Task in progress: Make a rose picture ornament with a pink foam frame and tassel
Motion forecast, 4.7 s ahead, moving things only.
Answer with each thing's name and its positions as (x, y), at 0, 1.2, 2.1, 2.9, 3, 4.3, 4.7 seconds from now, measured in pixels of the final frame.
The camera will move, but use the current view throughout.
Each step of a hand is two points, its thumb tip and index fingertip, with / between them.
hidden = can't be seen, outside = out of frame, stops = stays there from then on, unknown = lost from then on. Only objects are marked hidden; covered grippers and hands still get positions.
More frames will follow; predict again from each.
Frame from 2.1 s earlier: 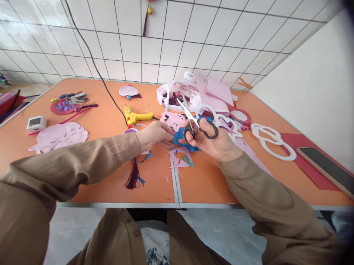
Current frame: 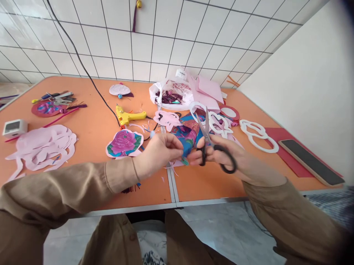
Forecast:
black-handled scissors: (209, 143) (214, 147) (202, 168) (219, 135) (213, 136) (215, 101) (224, 102)
blue rose-print fabric: (188, 137) (187, 152) (185, 150) (190, 152) (190, 151) (182, 122) (179, 119)
left hand: (183, 153)/(180, 150) (165, 164)/(174, 166) (165, 166)/(165, 173) (167, 174)/(172, 179) (170, 172)/(173, 178) (166, 112)/(172, 104) (159, 113)/(167, 100)
right hand: (202, 149)/(200, 147) (201, 159)/(206, 152) (206, 176)/(193, 178) (210, 141)/(207, 138) (206, 145)/(205, 139) (208, 103)/(203, 109) (209, 106)/(214, 108)

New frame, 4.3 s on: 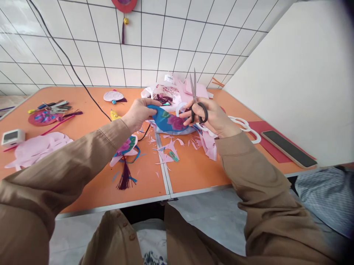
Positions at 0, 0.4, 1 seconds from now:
black-handled scissors: (195, 101) (206, 102) (203, 128)
blue rose-print fabric: (170, 121) (169, 119) (171, 129)
left hand: (157, 114)/(161, 106) (151, 115)/(157, 103) (154, 121)/(162, 117)
right hand: (188, 103)/(188, 108) (193, 106)/(199, 107) (196, 138)/(198, 131)

